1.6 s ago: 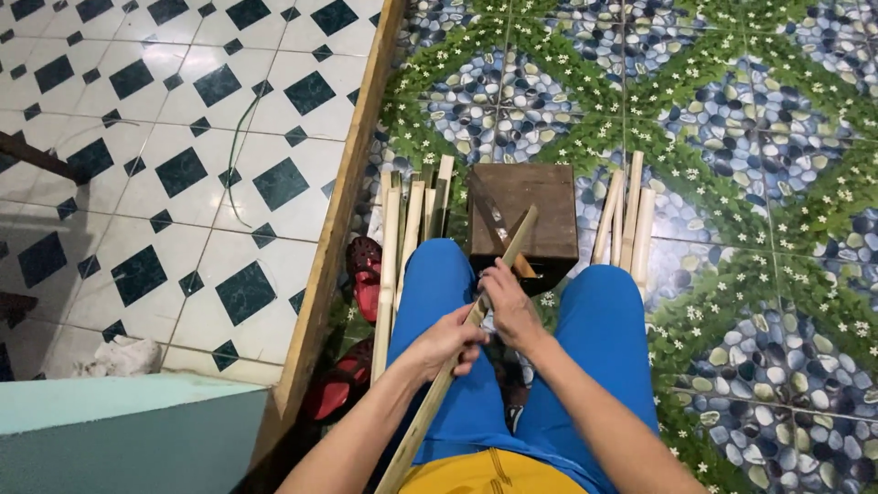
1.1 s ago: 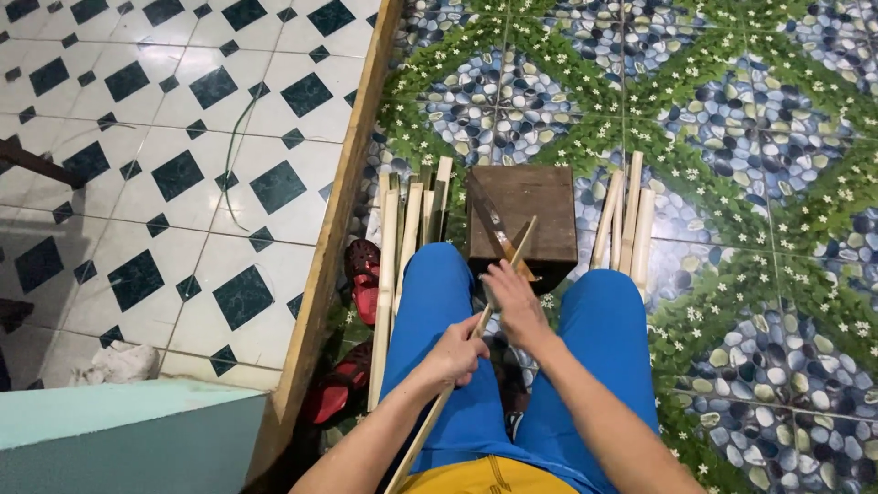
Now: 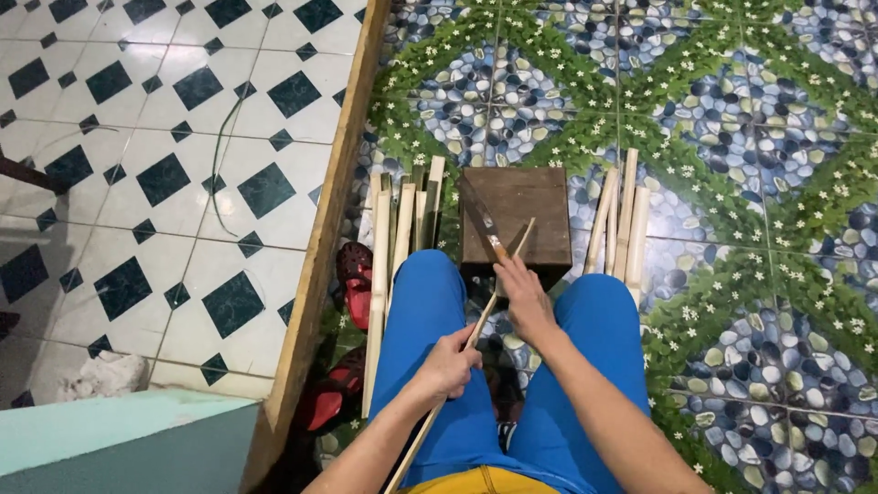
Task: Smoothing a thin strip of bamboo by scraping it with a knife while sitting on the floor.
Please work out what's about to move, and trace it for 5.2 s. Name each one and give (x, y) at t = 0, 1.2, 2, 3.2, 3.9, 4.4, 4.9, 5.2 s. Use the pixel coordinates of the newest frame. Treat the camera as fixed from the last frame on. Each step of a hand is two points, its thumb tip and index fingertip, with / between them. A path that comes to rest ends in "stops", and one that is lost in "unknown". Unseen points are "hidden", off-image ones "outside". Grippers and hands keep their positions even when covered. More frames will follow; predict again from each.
small gray sandpaper piece: (499, 285) (500, 281) (504, 276) (509, 261) (513, 255) (516, 251) (506, 275) (488, 293)
left hand: (478, 361)/(475, 329) (471, 353)/(474, 317) (470, 367)/(472, 330) (475, 359)/(491, 343) (480, 361)/(490, 350) (477, 354)/(481, 351) (478, 351)/(487, 336) (479, 348)/(487, 336)
right hand: (513, 298)/(494, 266) (535, 293)/(501, 254) (531, 291)/(501, 248) (537, 278)/(511, 240) (569, 270)/(548, 218) (529, 273)/(513, 251) (514, 277)/(502, 258) (497, 296)/(484, 282)

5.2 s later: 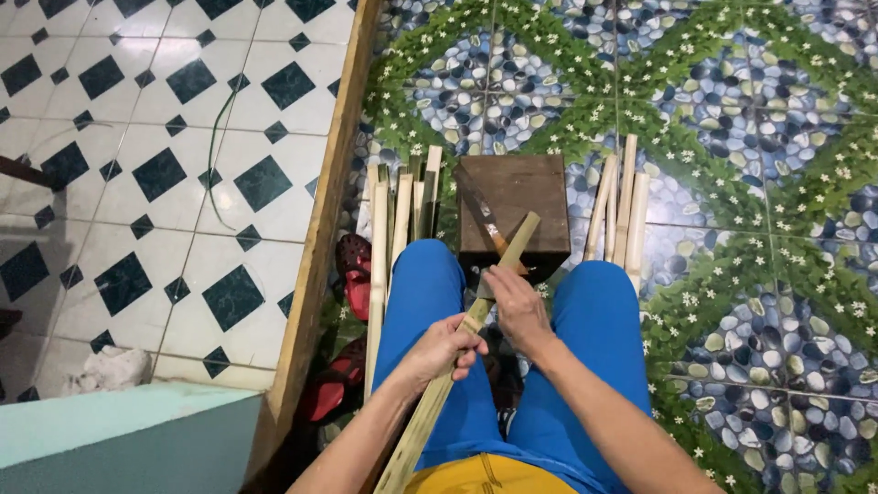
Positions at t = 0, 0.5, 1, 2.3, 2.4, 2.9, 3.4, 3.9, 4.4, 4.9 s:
small gray sandpaper piece: (487, 285) (498, 273) (499, 267) (477, 297) (481, 293) (482, 289) (470, 305) (481, 292) stops
right hand: (496, 288)/(483, 274) (510, 285)/(505, 268) (513, 277)/(505, 268) (491, 311)/(480, 298) (494, 307)/(481, 293) (499, 303)/(488, 288) (484, 319)/(472, 308) (495, 308)/(485, 297) (495, 309)/(482, 298) (490, 310)/(478, 297)

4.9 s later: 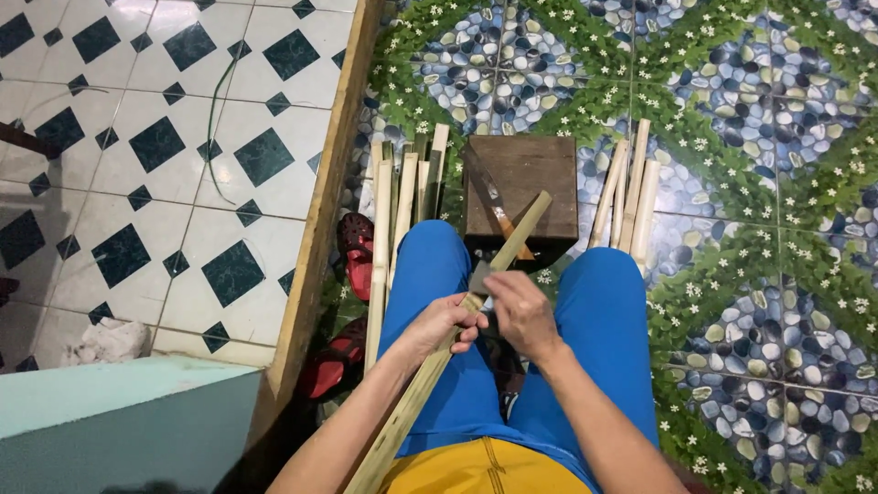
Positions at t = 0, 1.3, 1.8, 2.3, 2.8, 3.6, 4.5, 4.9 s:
small gray sandpaper piece: (481, 280) (492, 262) (498, 253) (478, 279) (483, 270) (497, 241) (512, 219) (522, 208)
right hand: (496, 294)/(484, 281) (501, 277)/(494, 261) (509, 267)/(502, 251) (495, 292)/(482, 279) (498, 286)/(488, 269) (507, 260)/(502, 243) (517, 226)/(516, 210) (527, 217)/(528, 203)

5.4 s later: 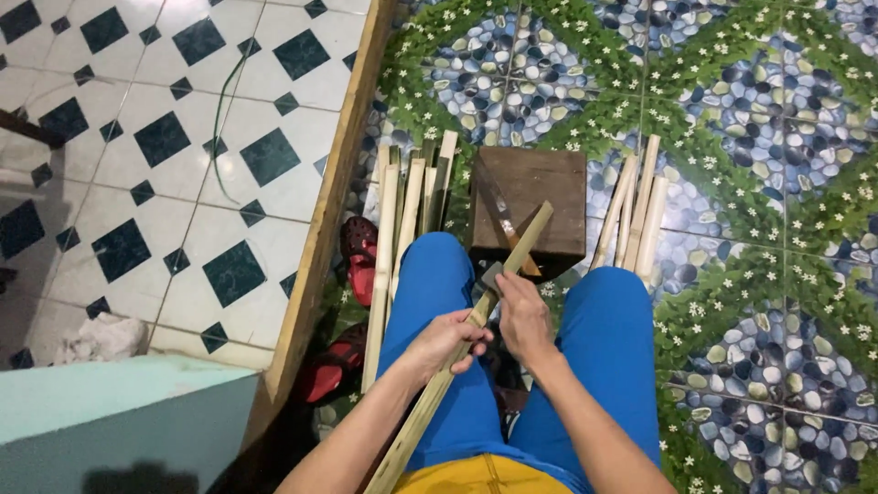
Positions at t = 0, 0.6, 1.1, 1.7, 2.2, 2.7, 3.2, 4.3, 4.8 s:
long flat bamboo strip: (471, 328) (480, 309) (508, 284) (507, 280) (502, 272) (504, 272) (505, 263) (500, 258) (509, 268)
small gray sandpaper piece: (492, 277) (511, 267) (510, 256) (499, 265) (496, 275) (487, 291) (470, 317) (471, 309) (505, 265)
left hand: (480, 337)/(491, 329) (508, 285)/(516, 279) (493, 344)/(501, 326) (494, 337)/(504, 326) (482, 343)/(491, 308) (483, 346)/(498, 304) (469, 351)/(489, 308) (467, 343)/(474, 302) (476, 352)/(485, 304)
right hand: (504, 299)/(496, 278) (535, 286)/(523, 260) (528, 268)/(516, 245) (516, 278)/(503, 257) (519, 282)/(496, 261) (513, 303)/(487, 280) (487, 327)/(465, 304) (494, 308)/(468, 287) (528, 272)/(508, 249)

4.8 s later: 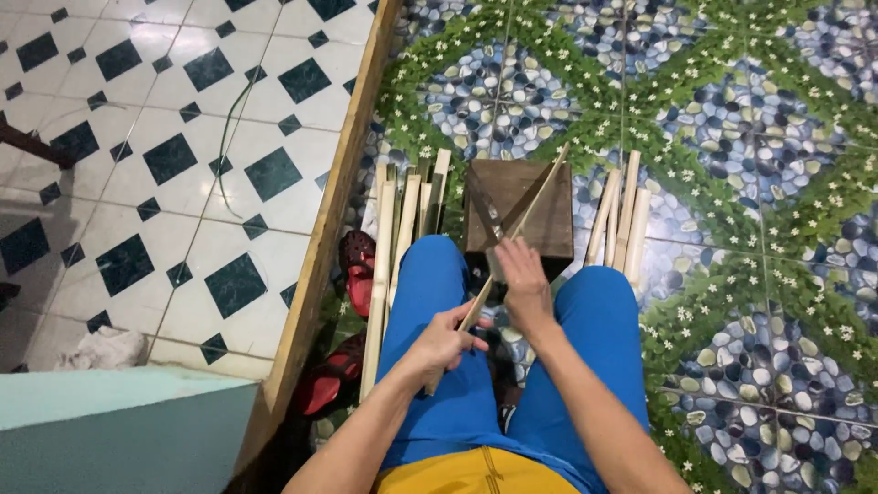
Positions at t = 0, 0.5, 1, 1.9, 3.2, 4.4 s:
long flat bamboo strip: (498, 265) (497, 259) (497, 252) (496, 252) (492, 268) (485, 290)
small gray sandpaper piece: (495, 263) (471, 295) (471, 289) (480, 291) (497, 269) (487, 267)
left hand: (469, 344)/(477, 300) (464, 344)/(480, 306) (468, 327)/(478, 300) (465, 308)/(474, 301) (462, 323)/(472, 328) (453, 364)/(452, 345)
right hand: (517, 270)/(497, 248) (470, 308)/(467, 277) (475, 296)/(470, 270) (511, 301)/(479, 272) (524, 281)/(502, 253) (515, 271)/(487, 250)

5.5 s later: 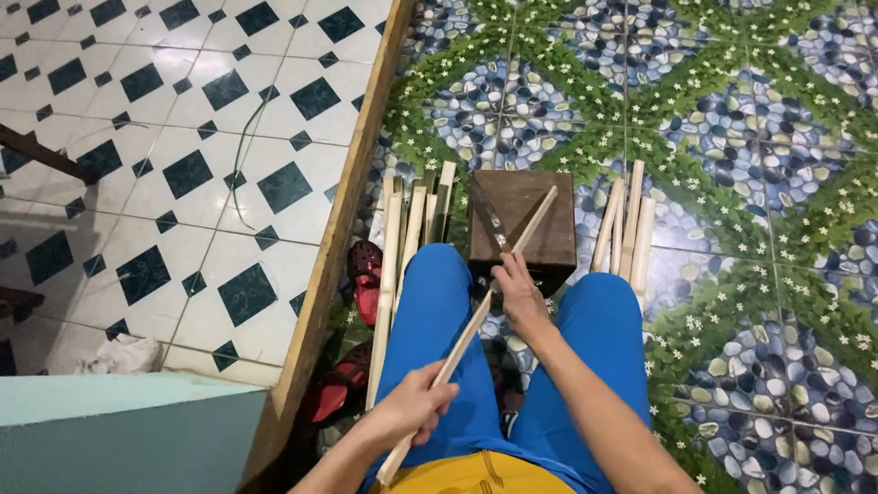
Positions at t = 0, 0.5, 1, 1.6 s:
long flat bamboo strip: (481, 314) (482, 333) (479, 331) (474, 336)
left hand: (458, 383)/(461, 384) (485, 344)/(486, 320) (485, 342)/(487, 316) (481, 351)/(482, 334)
right hand: (515, 292)/(494, 273) (521, 285)/(503, 264) (508, 288)/(491, 270) (527, 284)/(512, 255)

